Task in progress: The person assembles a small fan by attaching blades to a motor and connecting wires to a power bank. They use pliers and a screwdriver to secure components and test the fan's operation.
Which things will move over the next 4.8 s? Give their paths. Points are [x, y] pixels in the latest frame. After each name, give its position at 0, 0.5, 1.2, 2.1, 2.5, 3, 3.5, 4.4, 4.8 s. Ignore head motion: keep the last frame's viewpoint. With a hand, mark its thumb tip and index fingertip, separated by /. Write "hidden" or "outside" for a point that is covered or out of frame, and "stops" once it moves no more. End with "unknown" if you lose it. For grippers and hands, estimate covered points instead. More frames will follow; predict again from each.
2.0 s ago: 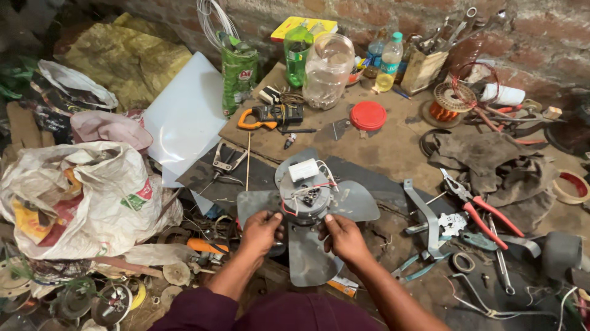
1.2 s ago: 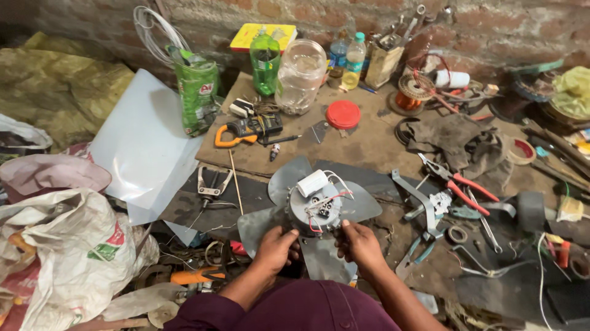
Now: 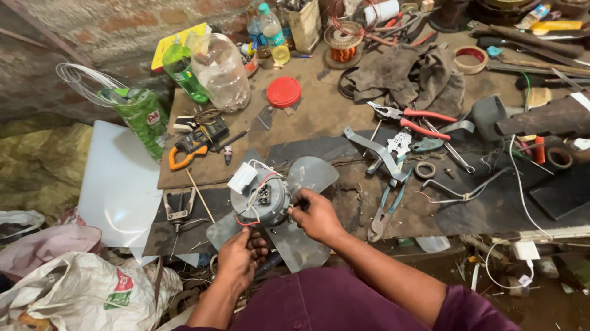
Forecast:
left hand: [246, 228]/[256, 234] [246, 229]/[249, 231] [243, 230]/[253, 234] [251, 229]/[256, 232] [254, 232]/[263, 237] [260, 231]/[263, 236] [255, 229]/[263, 235] stops
right hand: [289, 210]/[294, 208] [304, 214]/[301, 210] [302, 202]/[298, 216] [296, 202]/[296, 216] [292, 212]/[295, 210] [295, 212]/[297, 216] [297, 205]/[297, 218] [293, 213]/[299, 210] [301, 202]/[300, 218]

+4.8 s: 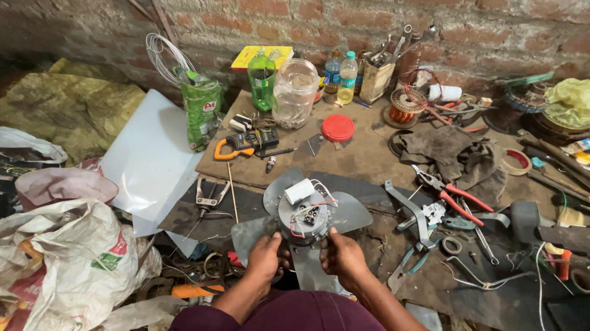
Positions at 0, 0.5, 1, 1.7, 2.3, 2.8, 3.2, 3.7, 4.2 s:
right hand: [334, 229]/[327, 244] [323, 236]/[327, 239] [325, 237]/[329, 236] [326, 232]/[329, 236] [330, 232]/[331, 235] [335, 226]/[331, 239] [329, 235]/[332, 234] [343, 231]/[339, 236] [341, 220]/[341, 227]

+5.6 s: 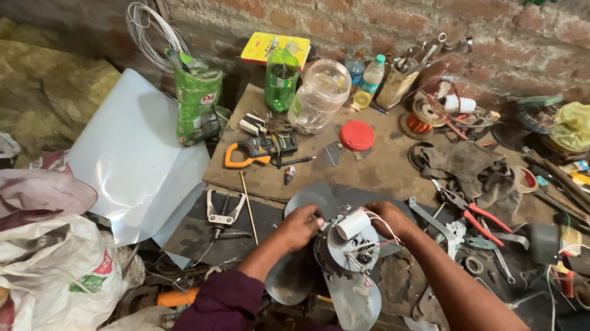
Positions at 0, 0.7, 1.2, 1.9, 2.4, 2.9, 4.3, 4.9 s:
left hand: [322, 219]/[320, 217] [320, 218]/[313, 225] [320, 219]/[312, 223] [320, 214]/[310, 223] [323, 216]/[312, 225] [318, 215]/[309, 224] [318, 220]/[313, 223] [319, 220]/[317, 220]

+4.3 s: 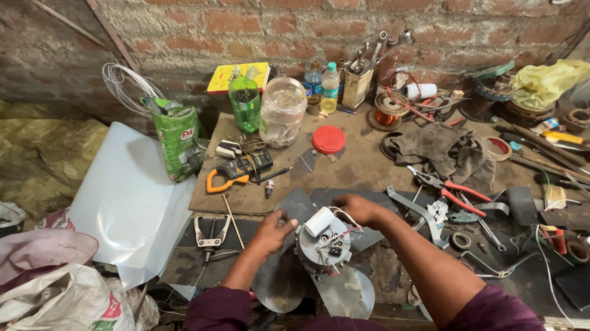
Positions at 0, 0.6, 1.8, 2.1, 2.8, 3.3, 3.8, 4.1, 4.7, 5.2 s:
right hand: [335, 214]/[334, 215] [335, 211]/[340, 214] [331, 209]/[338, 217] [335, 213]/[339, 215] [335, 212]/[336, 219] [333, 210]/[339, 216] [331, 212]/[336, 219] [331, 211]/[333, 218] [337, 212]/[337, 219] [358, 202]/[359, 210]

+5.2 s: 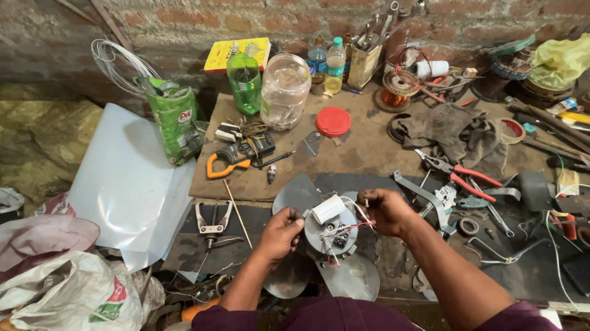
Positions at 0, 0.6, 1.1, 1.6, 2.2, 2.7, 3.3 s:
left hand: [302, 221]/[300, 224] [298, 287]/[300, 284] [432, 251]/[427, 240] [388, 293]/[379, 287] [294, 225]/[293, 225] [299, 219]/[295, 216] [291, 227]/[287, 224]
right hand: [366, 192]/[366, 201] [393, 227]/[390, 237] [421, 234]/[407, 241] [415, 182]/[412, 176] [354, 194]/[356, 205] [342, 202]/[346, 205] [374, 220]/[376, 216]

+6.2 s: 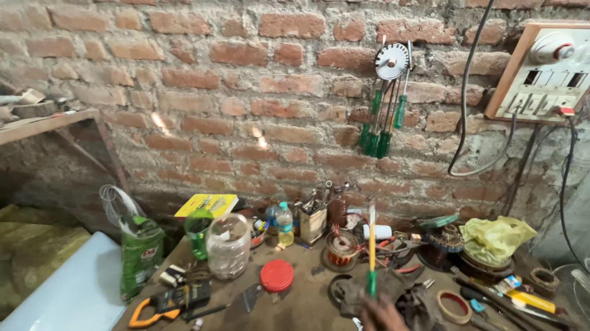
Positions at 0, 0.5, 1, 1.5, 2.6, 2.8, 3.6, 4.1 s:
green and yellow screwdriver: [372, 257] outside outside outside outside outside outside outside
right hand: [360, 296]/[366, 288] outside outside outside outside outside outside outside

